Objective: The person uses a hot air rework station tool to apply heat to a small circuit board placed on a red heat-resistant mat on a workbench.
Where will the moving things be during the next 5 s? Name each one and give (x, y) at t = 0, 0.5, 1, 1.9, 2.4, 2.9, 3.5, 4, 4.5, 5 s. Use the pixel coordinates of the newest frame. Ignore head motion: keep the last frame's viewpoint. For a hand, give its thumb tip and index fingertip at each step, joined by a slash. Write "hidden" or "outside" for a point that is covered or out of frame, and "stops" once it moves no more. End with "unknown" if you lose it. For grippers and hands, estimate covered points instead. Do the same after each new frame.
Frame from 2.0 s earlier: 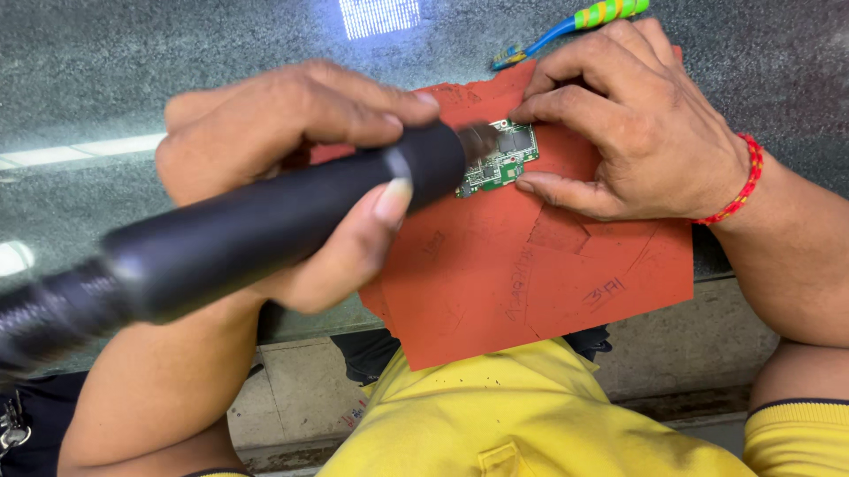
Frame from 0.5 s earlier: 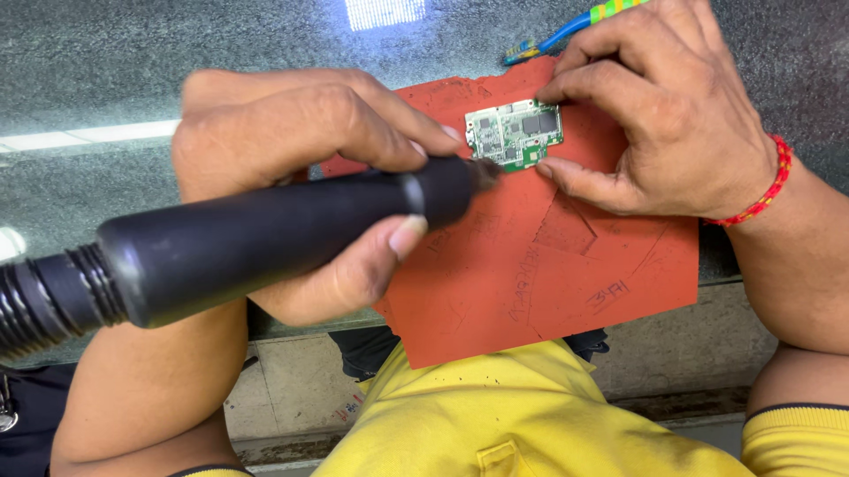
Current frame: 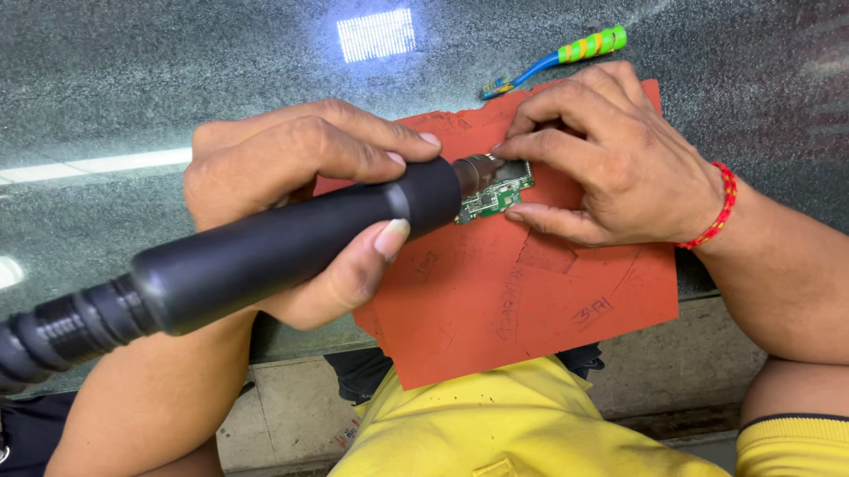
black hot air gun with hose: (308, 241) (321, 245) (331, 253) (343, 243) (328, 254) (344, 262) (339, 252) (306, 248) (319, 244) (272, 149)
small green circuit board: (491, 188) (484, 180) (482, 184) (482, 182) (481, 178) (481, 173) (484, 178) (480, 181) (481, 187) (463, 186)
left hand: (394, 222)/(381, 171) (404, 232)/(391, 182) (409, 243)/(401, 193) (421, 227)/(406, 178) (419, 239)/(412, 188) (421, 248)/(417, 194) (415, 239)/(405, 188) (391, 232)/(387, 185) (399, 229)/(389, 183) (352, 135)/(364, 122)
right hand: (521, 214)/(506, 153) (528, 200)/(517, 135) (526, 191)/(513, 144) (525, 192)/(519, 147) (526, 190)/(520, 145) (528, 191)/(520, 144) (527, 188)/(523, 143) (523, 192)/(514, 150) (523, 190)/(521, 147) (503, 191)/(513, 120)

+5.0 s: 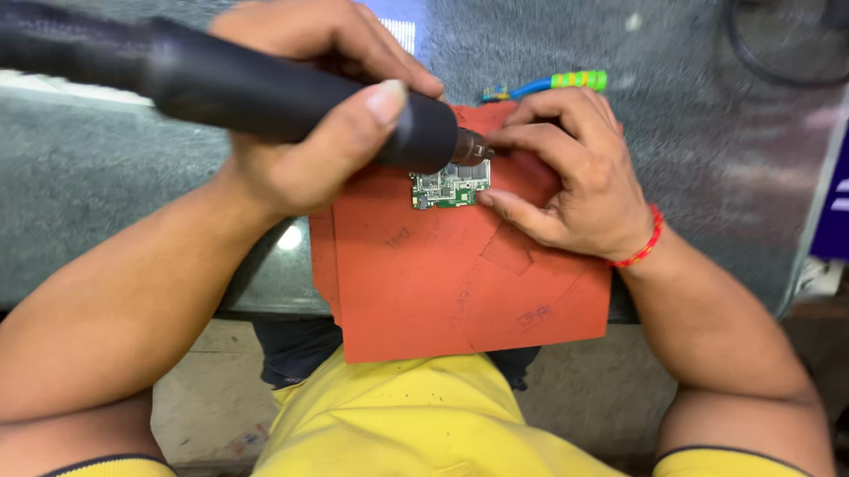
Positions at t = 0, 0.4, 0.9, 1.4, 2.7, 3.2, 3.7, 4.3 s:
black hot air gun with hose: (312, 106) (450, 128) outside (327, 8) (262, 81) (282, 100) (317, 49) (315, 88)
small green circuit board: (450, 183) (443, 179) (433, 173) (442, 176) (427, 181) (440, 182) stops
left hand: (392, 106)/(393, 102) (537, 125)/(498, 116) (443, 43)/(466, 58) (394, 13)/(419, 48) (399, 135)/(406, 124) (413, 148)/(420, 134) (439, 105)/(433, 113) (436, 128)/(434, 118)
right hand: (483, 193)/(503, 131) (482, 161)/(520, 88) (505, 172)/(519, 97) (476, 199)/(477, 150) (463, 195)/(470, 152) (474, 198)/(481, 153) (477, 192)/(487, 150) (479, 196)/(487, 151)

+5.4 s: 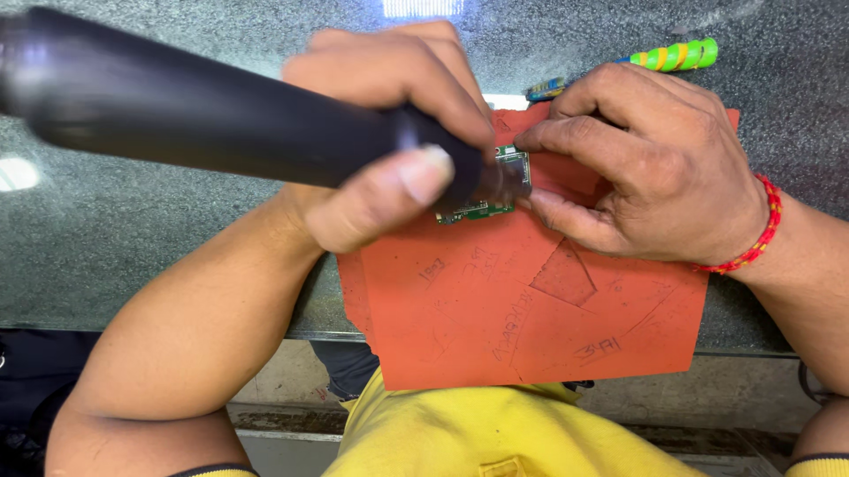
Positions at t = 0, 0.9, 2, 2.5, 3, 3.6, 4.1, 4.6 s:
black hot air gun with hose: (259, 126) (236, 126) (233, 128) (216, 112) (210, 120) (259, 132) (214, 171) (184, 458)
small green circuit board: (480, 186) (476, 186) (484, 193) (482, 190) (482, 192) (488, 190) (486, 199) (497, 204)
left hand: (430, 153)/(450, 126) (415, 158)/(437, 128) (416, 171)/(433, 140) (406, 160)/(429, 134) (406, 169)/(422, 142) (421, 182)/(430, 146) (402, 175)/(420, 132) (323, 421)/(360, 306)
right hand: (528, 193)/(535, 142) (525, 195)/(537, 141) (526, 201)/(538, 147) (525, 200)/(538, 144) (528, 198)/(534, 143) (515, 217)/(521, 143) (521, 223)/(519, 153) (539, 230)/(526, 167)

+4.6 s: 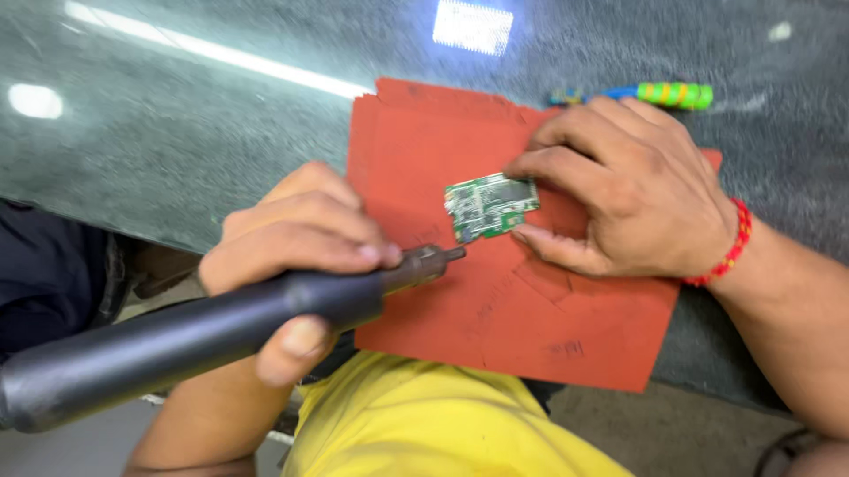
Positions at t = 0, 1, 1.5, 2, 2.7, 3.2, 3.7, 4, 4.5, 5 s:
black hot air gun with hose: (212, 338) (273, 347) (275, 346) (263, 305) (248, 304) (249, 324) (251, 318) (244, 314) (209, 286) (207, 296)
small green circuit board: (491, 207) (482, 223) (479, 225) (482, 237) (470, 221) (480, 224) (480, 223) (485, 220) (484, 210) (475, 212)
left hand: (329, 328)/(367, 256) (355, 315)/(380, 248) (350, 314)/(383, 248) (348, 286)/(376, 223) (327, 291)/(364, 244) (324, 299)/(354, 258) (315, 293)/(350, 243) (315, 280)/(350, 233) (295, 256)/(341, 210) (288, 263)/(326, 216)
right hand: (523, 236)/(520, 177) (517, 247)/(508, 190) (515, 253)/(505, 193) (518, 254)/(507, 206) (501, 243)/(496, 194) (503, 248)/(487, 192) (502, 250)/(484, 197) (511, 250)/(494, 192) (501, 243)/(493, 178) (496, 243)/(486, 180)

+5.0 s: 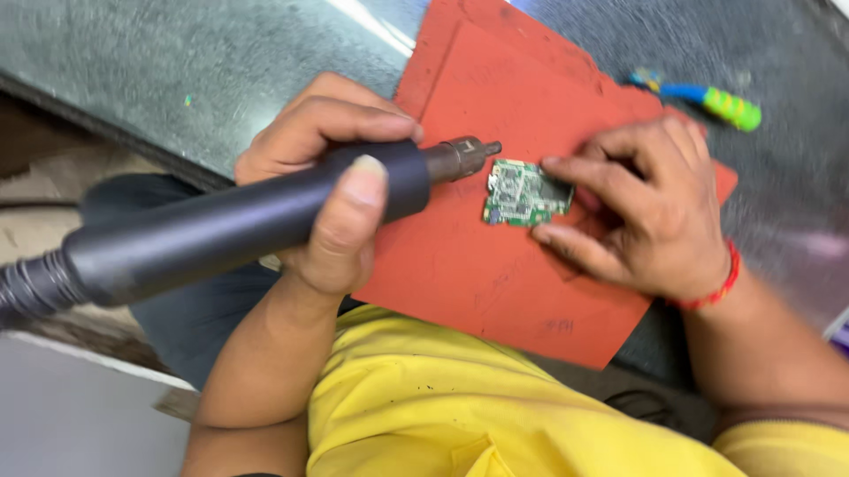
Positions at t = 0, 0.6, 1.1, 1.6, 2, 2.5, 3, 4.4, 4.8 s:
black hot air gun with hose: (265, 220) (345, 224) (340, 202) (373, 216) (349, 196) (351, 215) (349, 230) (357, 219) (352, 247)
small green circuit board: (527, 193) (522, 172) (523, 171) (514, 194) (510, 202) (497, 205) (501, 198) (494, 210) (503, 187)
left hand: (410, 205)/(428, 158) (430, 212)/(438, 170) (441, 205)/(451, 167) (475, 229)/(479, 169) (441, 199)/(456, 156) (452, 236)/(460, 186) (449, 240)/(454, 183) (460, 243)/(468, 184) (448, 252)/(463, 194)
right hand: (535, 229)/(554, 166) (528, 213)/(552, 153) (537, 216)/(559, 155) (529, 230)/(559, 173) (526, 235)/(555, 183) (515, 235)/(541, 183) (521, 225)/(544, 175) (536, 224)/(548, 186) (532, 207)/(547, 172)

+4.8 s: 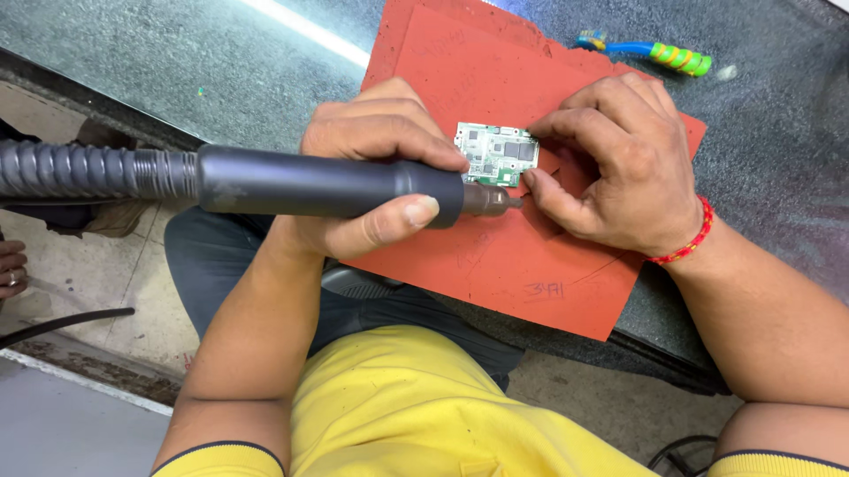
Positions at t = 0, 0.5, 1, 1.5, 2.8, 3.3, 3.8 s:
black hot air gun with hose: (338, 187) (344, 168) (343, 173) (337, 157) (330, 153) (340, 167) (352, 188)
small green circuit board: (495, 155) (490, 176) (486, 182) (495, 158) (487, 154) (492, 157) (496, 152)
left hand: (428, 183)/(442, 137) (430, 178)/(441, 139) (440, 188)/(444, 139) (434, 168)/(440, 118) (434, 167)/(440, 106) (437, 167)/(440, 112) (444, 188)/(455, 122)
right hand: (527, 174)/(535, 133) (529, 192)/(534, 151) (527, 197)/(532, 152) (529, 183)/(535, 131) (532, 166)/(534, 122) (520, 190)/(535, 123) (536, 170)/(536, 123)

